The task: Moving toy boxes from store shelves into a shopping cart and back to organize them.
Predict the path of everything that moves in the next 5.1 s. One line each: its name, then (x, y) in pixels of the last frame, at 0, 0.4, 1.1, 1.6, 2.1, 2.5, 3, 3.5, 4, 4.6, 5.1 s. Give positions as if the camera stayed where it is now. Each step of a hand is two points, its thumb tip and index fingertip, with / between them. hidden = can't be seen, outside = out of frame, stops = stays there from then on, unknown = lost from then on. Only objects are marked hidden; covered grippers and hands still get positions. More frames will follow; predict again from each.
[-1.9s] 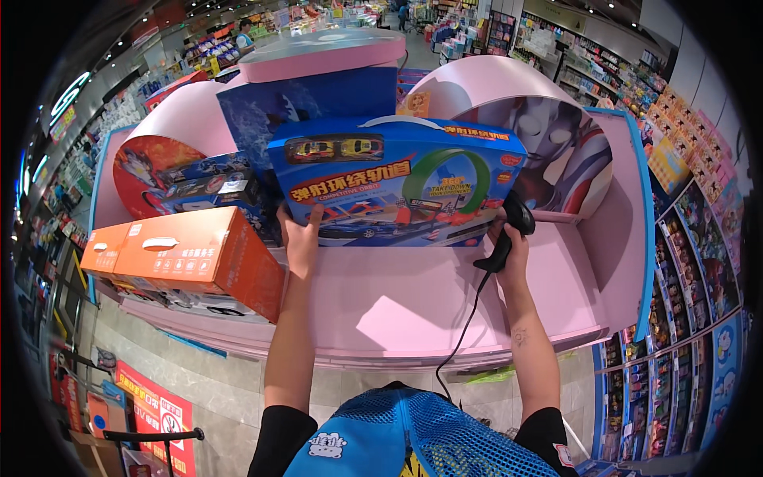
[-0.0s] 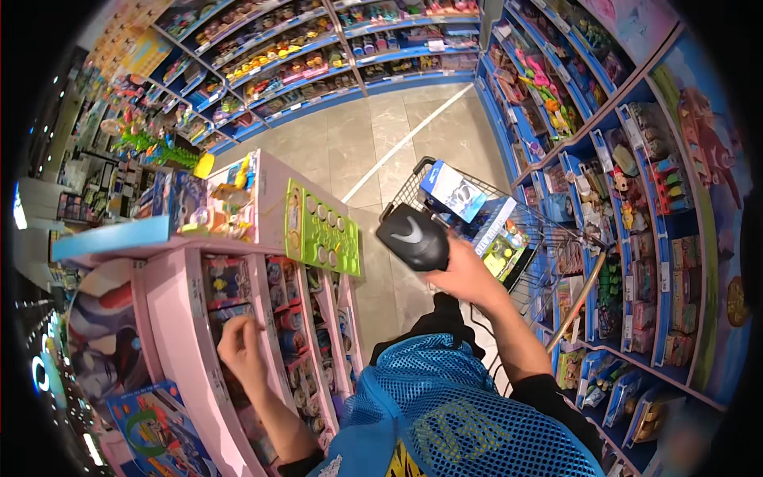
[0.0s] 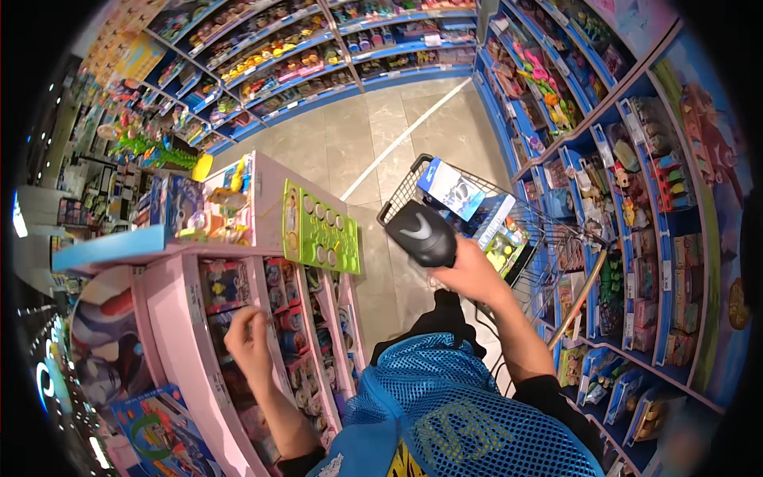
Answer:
black handheld barcode scanner: (421, 235) (496, 221) (499, 249) (496, 239) (510, 221) (476, 219) (468, 210) (439, 219) (398, 224) (386, 222) (361, 225)
blue police helicopter toy box: (451, 192) (451, 192) (444, 186) (446, 175) (459, 212) (448, 223) (378, 269) (357, 292) (345, 299) (326, 334) (305, 374)
left hand: (255, 317)/(258, 316) (418, 233)/(417, 234) (441, 201)/(438, 207) (436, 193)/(434, 188) (403, 270)/(404, 247) (392, 327)/(391, 304) (282, 364)/(270, 339) (276, 400)/(269, 370) (321, 391)/(325, 362) (286, 411)/(292, 397) (253, 465)/(216, 429)
right hand: (428, 270)/(425, 241) (490, 243)/(491, 238) (496, 267)/(499, 263) (494, 255)/(496, 250) (502, 234)/(498, 234) (471, 223)/(466, 227) (475, 221)/(471, 227) (448, 228)/(448, 236) (393, 224)/(389, 230) (386, 234)/(379, 231) (363, 246)/(357, 238)

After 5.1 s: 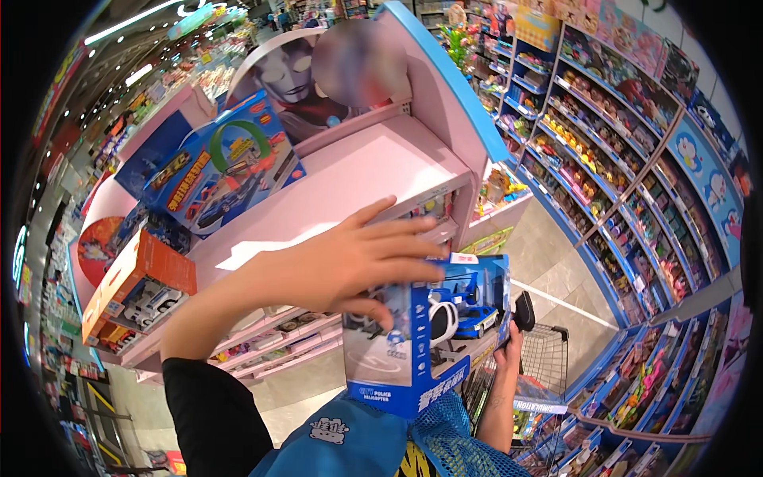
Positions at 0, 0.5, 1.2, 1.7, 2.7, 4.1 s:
black handheld barcode scanner: (523, 314) (562, 307) (416, 203) (373, 174) (365, 181) (360, 180)
blue police helicopter toy box: (432, 328) (410, 244) (266, 218) (257, 207) stops
left hand: (389, 333)/(434, 288) (307, 270)/(290, 206) (222, 278)/(198, 259) (215, 264)/(191, 251) (229, 284)/(208, 283) (228, 274)/(202, 270)
right hand: (509, 322)/(509, 313) (543, 308)/(552, 295) (396, 211)/(409, 193) (363, 181)/(363, 174) (354, 186)/(354, 182) (352, 187)/(351, 180)

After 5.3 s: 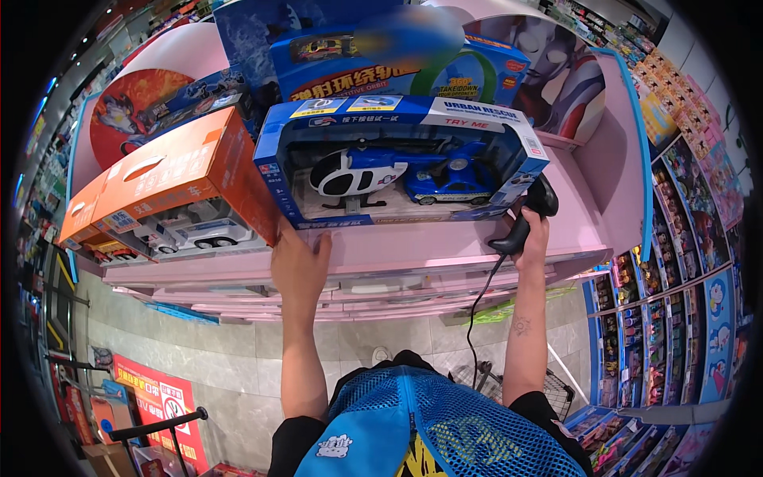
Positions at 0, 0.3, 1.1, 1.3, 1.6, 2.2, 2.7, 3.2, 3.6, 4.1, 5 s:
black handheld barcode scanner: (535, 205) (534, 206) (541, 210) (533, 208) (544, 216) (567, 378) (543, 443) (523, 464) (529, 461) (546, 449) (585, 439)
blue police helicopter toy box: (399, 165) (398, 167) (401, 164) (402, 160) (421, 156) stops
model car set box: hidden hidden hidden hidden (531, 439) (531, 439) (531, 439) (523, 434) (530, 423) (564, 400) (564, 360)
left hand: (322, 235)/(281, 213) (324, 237)/(284, 215) (312, 243)/(277, 213) (308, 239)/(275, 208) (312, 248)/(286, 220) (513, 336)/(511, 333) (526, 417)/(529, 409) (490, 431)/(508, 422) (510, 412)/(521, 405) (548, 385)/(548, 376) (526, 318)/(527, 325)
right hand: (525, 207)/(523, 193) (524, 209)/(526, 193) (528, 217)/(526, 205) (519, 215)/(515, 202) (531, 226)/(530, 209) (555, 395)/(563, 380) (536, 449)/(536, 447) (520, 465)/(516, 465) (525, 464)/(521, 464) (540, 453)/(537, 453) (576, 450)/(576, 447)

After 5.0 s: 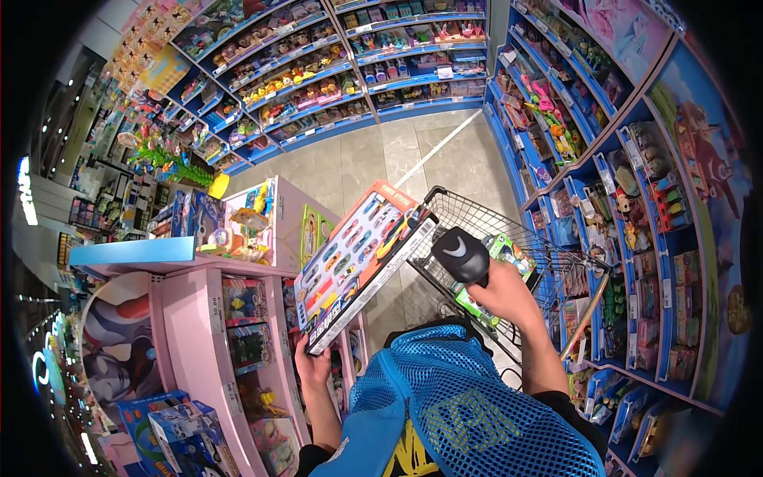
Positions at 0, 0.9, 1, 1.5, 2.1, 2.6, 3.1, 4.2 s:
black handheld barcode scanner: (461, 256) (475, 217) (473, 212) (438, 212) (379, 237) (318, 288) (264, 286) (201, 285)
model car set box: (361, 262) (326, 256) (313, 254) (278, 272) (266, 286) (168, 357) (128, 374) (88, 347)
left hand: (304, 336)/(315, 326) (295, 369)/(287, 343) (293, 372)/(284, 347) (278, 409)/(271, 373) (330, 388)/(313, 367) (233, 417)/(216, 412) (170, 420)/(161, 420) (117, 436)/(116, 442)
right hand: (470, 283)/(471, 269) (466, 234)/(468, 222) (465, 233)/(465, 217) (425, 239)/(428, 205) (375, 262)/(371, 235) (315, 314)/(308, 286) (267, 316)/(258, 294) (215, 303)/(196, 297)

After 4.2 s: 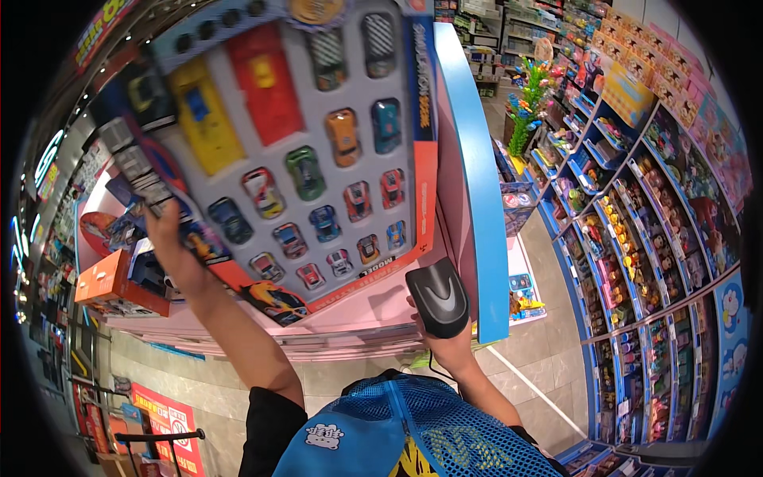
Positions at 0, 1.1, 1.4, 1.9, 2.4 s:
black handheld barcode scanner: (438, 299) (453, 180) (455, 178) (436, 160) (438, 167)
model car set box: (298, 155) (353, 143) (363, 139) (343, 129) (346, 128)
left hand: (165, 202)/(159, 179) (280, 176)/(267, 161) (316, 204)/(289, 188) (308, 203)/(278, 189) (319, 218)/(290, 201)
right hand: (417, 324)/(422, 292) (426, 191)/(445, 174) (428, 190)/(443, 175) (413, 175)/(423, 159) (418, 183)/(425, 169)

